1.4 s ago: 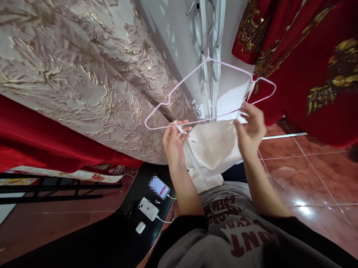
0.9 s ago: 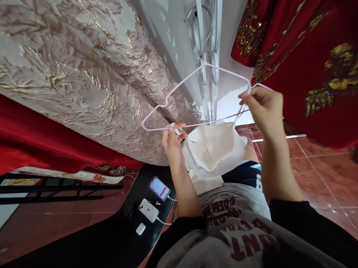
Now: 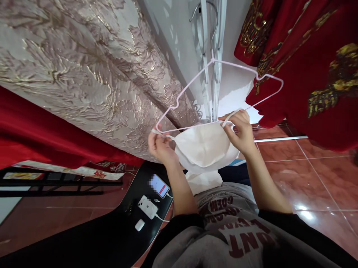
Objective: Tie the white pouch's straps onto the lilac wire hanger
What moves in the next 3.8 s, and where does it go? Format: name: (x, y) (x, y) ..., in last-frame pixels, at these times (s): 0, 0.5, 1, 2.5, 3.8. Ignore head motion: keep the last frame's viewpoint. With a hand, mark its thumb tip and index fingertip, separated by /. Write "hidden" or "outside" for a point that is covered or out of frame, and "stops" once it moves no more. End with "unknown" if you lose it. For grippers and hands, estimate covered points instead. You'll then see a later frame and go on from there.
white pouch with straps: (205, 150) (208, 157) (214, 153) (209, 152) (218, 155)
left hand: (161, 133)/(158, 128) (177, 105)/(184, 114) (176, 123)/(187, 127) (136, 119)/(140, 108) (183, 124)/(187, 129)
right hand: (222, 123)/(216, 122) (222, 126)/(218, 123) (230, 125)/(228, 116) (211, 129)/(203, 121) (237, 120)/(230, 113)

